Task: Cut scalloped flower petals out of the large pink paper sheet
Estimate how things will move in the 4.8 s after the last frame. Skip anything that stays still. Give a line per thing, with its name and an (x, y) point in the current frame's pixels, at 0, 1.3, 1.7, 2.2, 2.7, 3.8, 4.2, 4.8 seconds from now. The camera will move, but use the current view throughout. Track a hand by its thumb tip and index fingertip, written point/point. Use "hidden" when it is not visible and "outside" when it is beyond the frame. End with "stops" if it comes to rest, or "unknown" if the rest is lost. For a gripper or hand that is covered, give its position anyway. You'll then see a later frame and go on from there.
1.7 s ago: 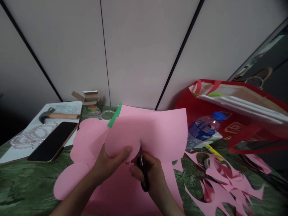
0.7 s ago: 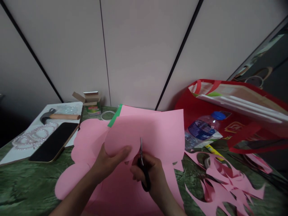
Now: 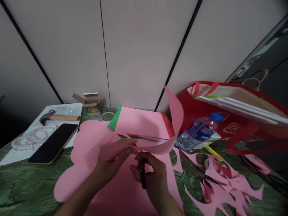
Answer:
black-handled scissors: (143, 169) (140, 174) (143, 177) (141, 164) stops
large pink paper sheet: (163, 141) hidden (133, 157) (144, 160) (144, 157) (169, 169) (162, 166) (162, 166)
round pink paper cutout: (121, 144) hidden (111, 130) (115, 137) (111, 133) (125, 144) stops
right hand: (132, 166)/(135, 161) (127, 177)/(130, 166) (127, 175)/(131, 164) (130, 162)/(133, 152) (131, 164)/(130, 160) (127, 163)/(128, 164) (127, 165)/(133, 165) (126, 167)/(133, 165)

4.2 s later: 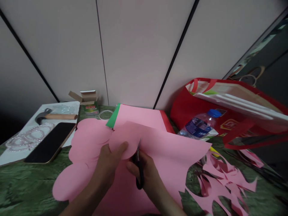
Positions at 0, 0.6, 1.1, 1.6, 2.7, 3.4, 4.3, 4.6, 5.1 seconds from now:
large pink paper sheet: (161, 163) (160, 163) (160, 161) (159, 158) (157, 159) (156, 160) (154, 160) (152, 161) (145, 166)
left hand: (129, 141)/(127, 143) (129, 142)/(125, 146) (129, 142)/(126, 145) (129, 141)/(126, 144) (129, 141)/(127, 142) (129, 141)/(127, 143) (128, 141)/(123, 143) (127, 140)/(127, 146) (129, 142)/(131, 152)

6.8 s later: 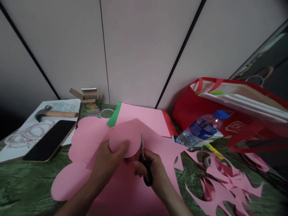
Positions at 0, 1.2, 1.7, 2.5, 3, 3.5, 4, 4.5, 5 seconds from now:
large pink paper sheet: (135, 173) (131, 177) (131, 178) (131, 178) (130, 177) (130, 177) (131, 176) (130, 178) (130, 179)
left hand: (129, 141)/(128, 158) (137, 148)/(129, 162) (135, 147)/(128, 163) (134, 147)/(128, 161) (133, 147)/(127, 164) (133, 146)/(126, 164) (131, 144)/(127, 163) (132, 144)/(130, 162) (138, 150)/(132, 160)

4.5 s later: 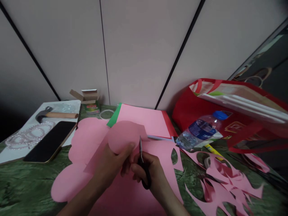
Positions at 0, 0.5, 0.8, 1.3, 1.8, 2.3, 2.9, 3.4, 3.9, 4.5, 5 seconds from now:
left hand: (132, 145)/(130, 163) (138, 151)/(131, 161) (138, 151)/(131, 162) (137, 151)/(131, 159) (137, 150)/(130, 163) (134, 150)/(128, 163) (135, 147)/(128, 166) stops
right hand: (129, 165)/(135, 168) (132, 166)/(139, 161) (132, 166)/(139, 161) (132, 165)/(137, 162) (132, 163)/(138, 164) (133, 162)/(138, 165) (130, 167)/(136, 163) (130, 168)/(138, 163) (130, 170)/(137, 162) (130, 169)/(137, 162) (131, 166)/(138, 164)

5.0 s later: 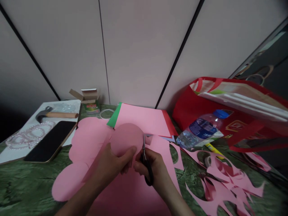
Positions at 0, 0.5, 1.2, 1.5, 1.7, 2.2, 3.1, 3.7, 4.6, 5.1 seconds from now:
round pink paper cutout: (127, 140) (126, 138) (126, 136) (129, 139) (129, 139) (130, 138) (129, 136) (129, 135) (131, 136) (132, 137)
left hand: (136, 147)/(129, 167) (134, 147)/(127, 166) (133, 145)/(125, 166) (136, 149)/(125, 167) (136, 150)/(126, 167) (135, 149)/(125, 167) (133, 146)/(124, 164) stops
right hand: (131, 165)/(138, 164) (132, 163)/(138, 165) (131, 164)/(137, 165) (132, 164)/(139, 159) (132, 164)/(139, 159) (134, 161)/(138, 159) (136, 161)/(139, 162) (134, 160)/(139, 163) (134, 163)/(139, 157) (134, 161)/(140, 159)

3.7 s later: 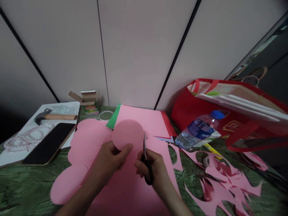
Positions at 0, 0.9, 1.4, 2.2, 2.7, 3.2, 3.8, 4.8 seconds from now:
black-handled scissors: (146, 158) (146, 159) (146, 158) (151, 155) (158, 150) (158, 148) (169, 142) (159, 147)
large pink paper sheet: (130, 179) (131, 179) (131, 179) (131, 179) (134, 176) (133, 174) (135, 173) (131, 174)
round pink paper cutout: (128, 136) (130, 137) (131, 138) (130, 137) (137, 139) (121, 129) (111, 144) (122, 149)
left hand: (132, 145)/(122, 161) (133, 146)/(123, 163) (134, 148)/(123, 163) (134, 146)/(123, 163) (125, 136)/(117, 163) (118, 133)/(117, 145) (111, 131)/(111, 134) (121, 153)/(121, 147)
right hand: (133, 161)/(138, 164) (133, 164)/(138, 159) (133, 163)/(139, 160) (140, 154)/(143, 155) (147, 146)/(149, 149) (149, 144)/(150, 143) (159, 140)/(163, 137) (151, 145)/(154, 139)

